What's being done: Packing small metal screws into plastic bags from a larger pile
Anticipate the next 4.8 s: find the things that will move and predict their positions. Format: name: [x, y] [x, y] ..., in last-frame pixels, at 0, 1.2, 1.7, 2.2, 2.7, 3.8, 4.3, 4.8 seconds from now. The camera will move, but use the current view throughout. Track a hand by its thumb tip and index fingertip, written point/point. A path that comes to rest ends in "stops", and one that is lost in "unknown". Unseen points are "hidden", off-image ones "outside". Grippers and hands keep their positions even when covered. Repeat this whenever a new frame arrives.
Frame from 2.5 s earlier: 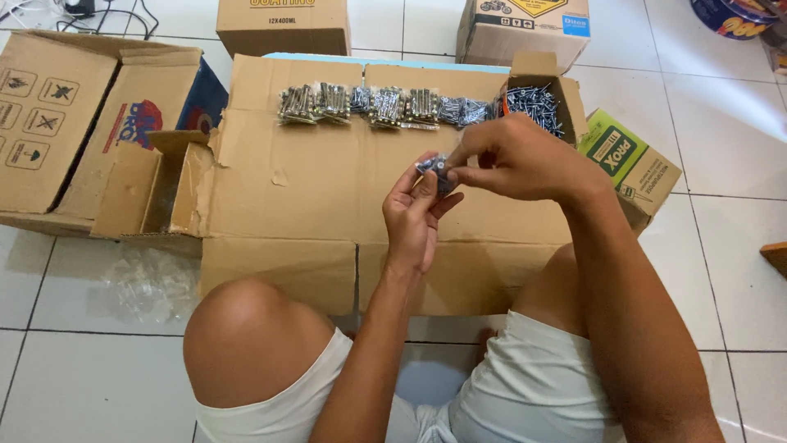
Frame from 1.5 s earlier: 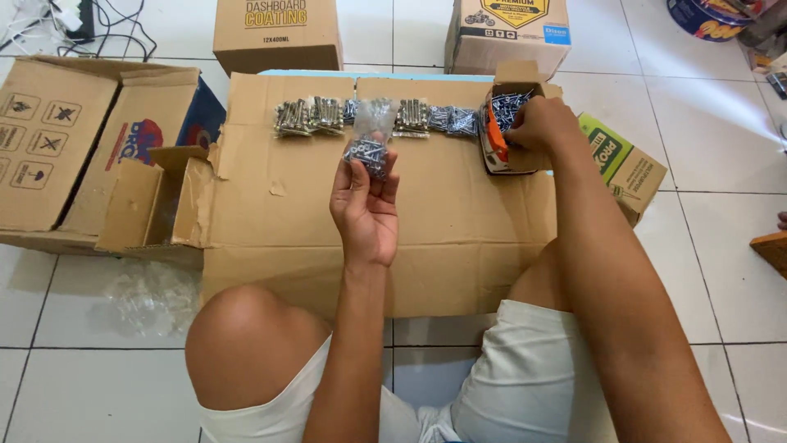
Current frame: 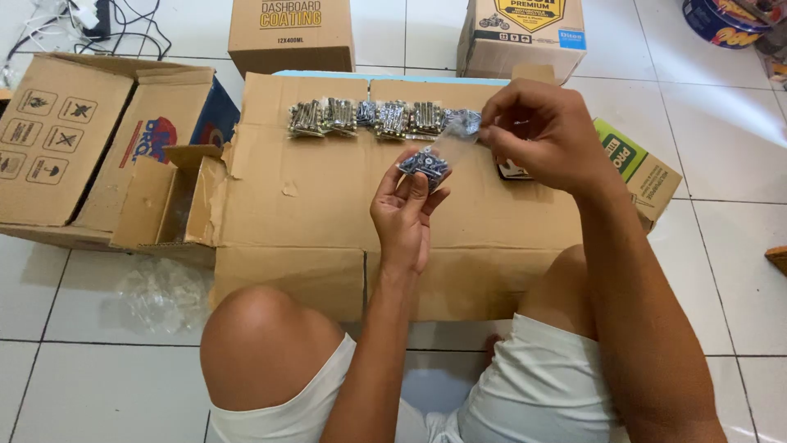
right hand: [478, 131]/[483, 127] [463, 171]/[454, 164] [465, 169]/[457, 166] [454, 155]/[449, 149] [445, 157]/[433, 154] [448, 146]/[443, 146] [453, 144]/[455, 149] [459, 144]/[460, 126]

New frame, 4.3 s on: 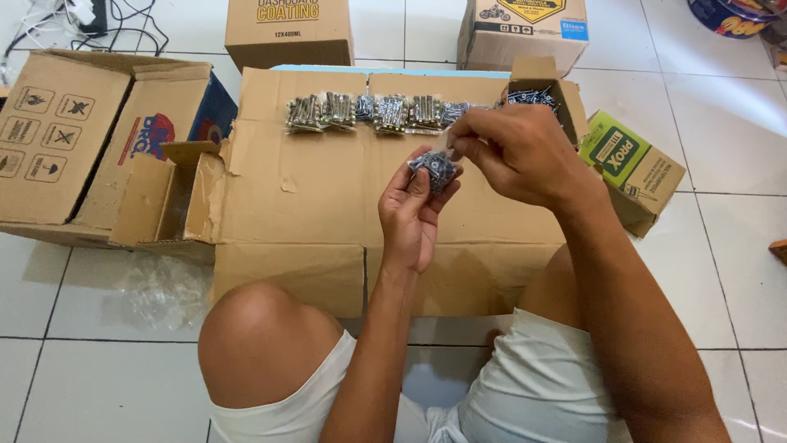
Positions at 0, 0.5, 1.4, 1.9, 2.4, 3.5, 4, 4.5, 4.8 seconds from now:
small clear plastic bag of screws: [435, 166] [438, 164] [339, 137] [353, 142] [398, 150] [420, 153] [429, 157] stops
pinch of small metal screws: hidden hidden hidden hidden [494, 91] [489, 81] [465, 123] [468, 128] [469, 131]
left hand: [425, 171]/[426, 147] [428, 175]/[425, 151] [329, 161]/[336, 149] [342, 164]/[348, 146] [388, 168]/[380, 140] [410, 168]/[407, 142] [417, 170]/[415, 149] [422, 171]/[420, 147] [425, 172]/[419, 150]
right hand: [451, 138]/[452, 144] [456, 138]/[458, 120] [541, 136]/[552, 122] [538, 132]/[554, 124] [489, 85]/[501, 87] [497, 81]/[485, 69] [469, 122]/[475, 118] [475, 159]/[474, 152] [464, 146]/[477, 130]

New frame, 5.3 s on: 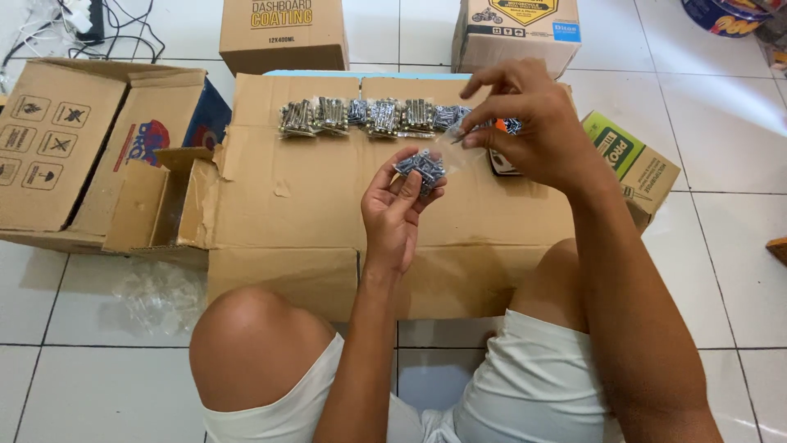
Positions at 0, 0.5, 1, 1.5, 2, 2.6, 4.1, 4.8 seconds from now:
small clear plastic bag of screws: [425, 165] [430, 168] [427, 167] [422, 166] [421, 164] [399, 153] [381, 154] [400, 159]
left hand: [416, 175]/[414, 151] [421, 177]/[420, 153] [418, 176]/[415, 151] [414, 173]/[410, 149] [415, 176]/[410, 148] [393, 171]/[385, 143] [371, 176]/[355, 139] [391, 172]/[380, 139]
right hand: [460, 138]/[463, 133] [444, 160]/[452, 155] [448, 147]/[453, 152] [436, 166]/[430, 153] [444, 166]/[448, 157] [496, 83]/[490, 73] [526, 137]/[529, 131] [498, 88]/[479, 80]

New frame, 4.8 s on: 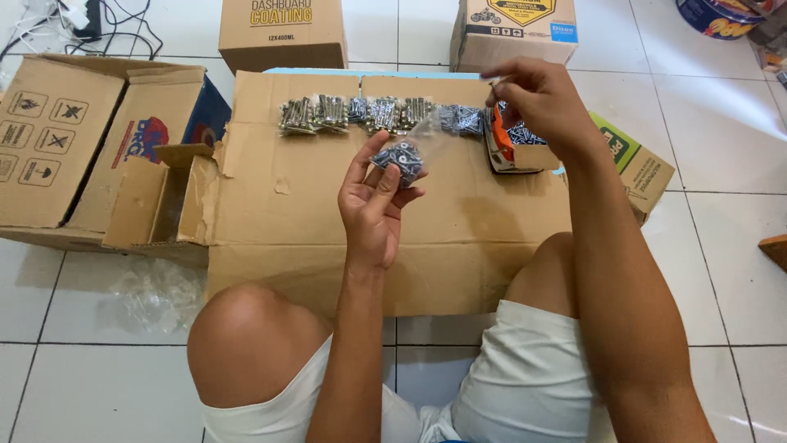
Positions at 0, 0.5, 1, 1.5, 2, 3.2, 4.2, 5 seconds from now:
small clear plastic bag of screws: [403, 156] [414, 155] [418, 162] [416, 166] [422, 168] stops
pinch of small metal screws: [494, 84] [467, 133] [448, 149] hidden hidden hidden hidden hidden
left hand: [395, 169]/[383, 136] [416, 173]/[405, 143] [409, 170]/[403, 142] [406, 168]/[405, 148] [410, 168]/[410, 151] [411, 168]/[411, 154] [430, 182]/[417, 150] [420, 175]/[416, 148]
right hand: [500, 87]/[481, 79] [465, 138]/[467, 131] [460, 148]/[454, 143] [440, 163]/[434, 161] [440, 150]/[437, 145] [438, 170]/[437, 163] [445, 165]/[441, 150] [452, 139]/[438, 149]

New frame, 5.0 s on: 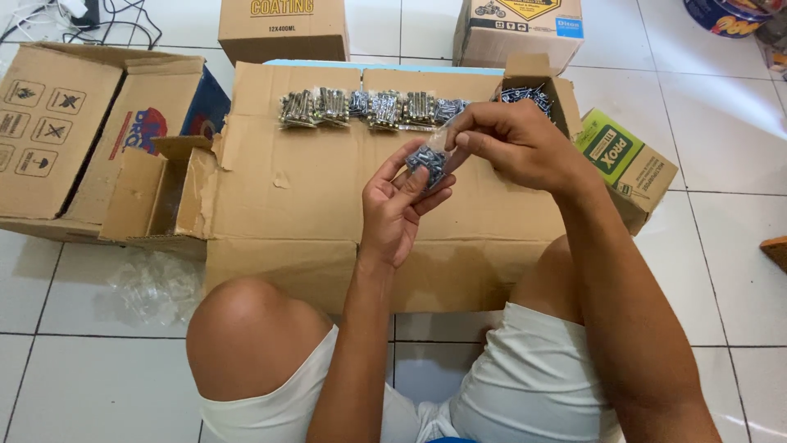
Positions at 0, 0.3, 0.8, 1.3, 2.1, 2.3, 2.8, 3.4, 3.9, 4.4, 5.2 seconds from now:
small clear plastic bag of screws: [428, 161] [425, 163] [429, 164] [429, 161] [355, 138] [347, 140] [363, 140] [369, 142] [394, 147] [420, 155] [422, 163]
pinch of small metal screws: hidden hidden hidden hidden hidden hidden hidden hidden [528, 71] [464, 114] hidden
left hand: [423, 172]/[419, 144] [417, 168]/[412, 141] [413, 164]/[416, 141] [415, 162]/[427, 152] [338, 156]/[349, 134] [332, 158]/[344, 138] [345, 153]/[356, 144] [353, 155]/[361, 140] [380, 163]/[382, 138] [404, 168]/[409, 141] [399, 158]/[413, 144]
right hand: [457, 135]/[442, 146] [442, 157]/[433, 149] [436, 142]/[431, 151] [436, 139]/[438, 153] [588, 93]/[587, 89] [572, 105]/[569, 100] [513, 138]/[535, 124] [525, 135]/[530, 128] [532, 74]/[528, 66] [473, 121]/[474, 121] [463, 135]/[469, 131]

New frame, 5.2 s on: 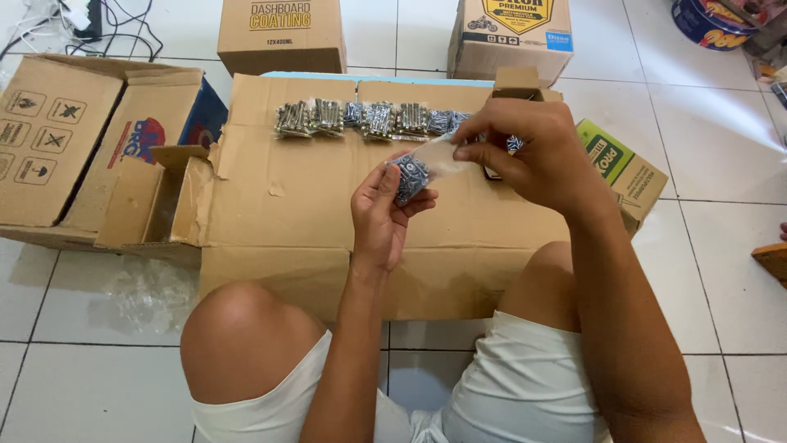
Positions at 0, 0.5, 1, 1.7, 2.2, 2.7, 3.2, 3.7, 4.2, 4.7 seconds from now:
small clear plastic bag of screws: [416, 174] [422, 180] [417, 175] [414, 171] [412, 172] [410, 171] [418, 174] [433, 182] [382, 150] [365, 147]
left hand: [394, 168]/[408, 155] [406, 171]/[420, 165] [400, 171]/[412, 157] [398, 172]/[409, 154] [398, 172]/[409, 155] [397, 169]/[409, 156] [401, 170]/[415, 160] [415, 175]/[431, 170] [367, 164]/[379, 154] [351, 164]/[361, 145]
right hand: [455, 147]/[460, 143] [452, 165]/[442, 159] [448, 178]/[434, 176] [432, 177]/[418, 173] [432, 168]/[426, 170] [420, 167]/[416, 168] [429, 165]/[431, 174] [439, 152]/[435, 159] [491, 92]/[483, 84] [510, 145]/[520, 141]

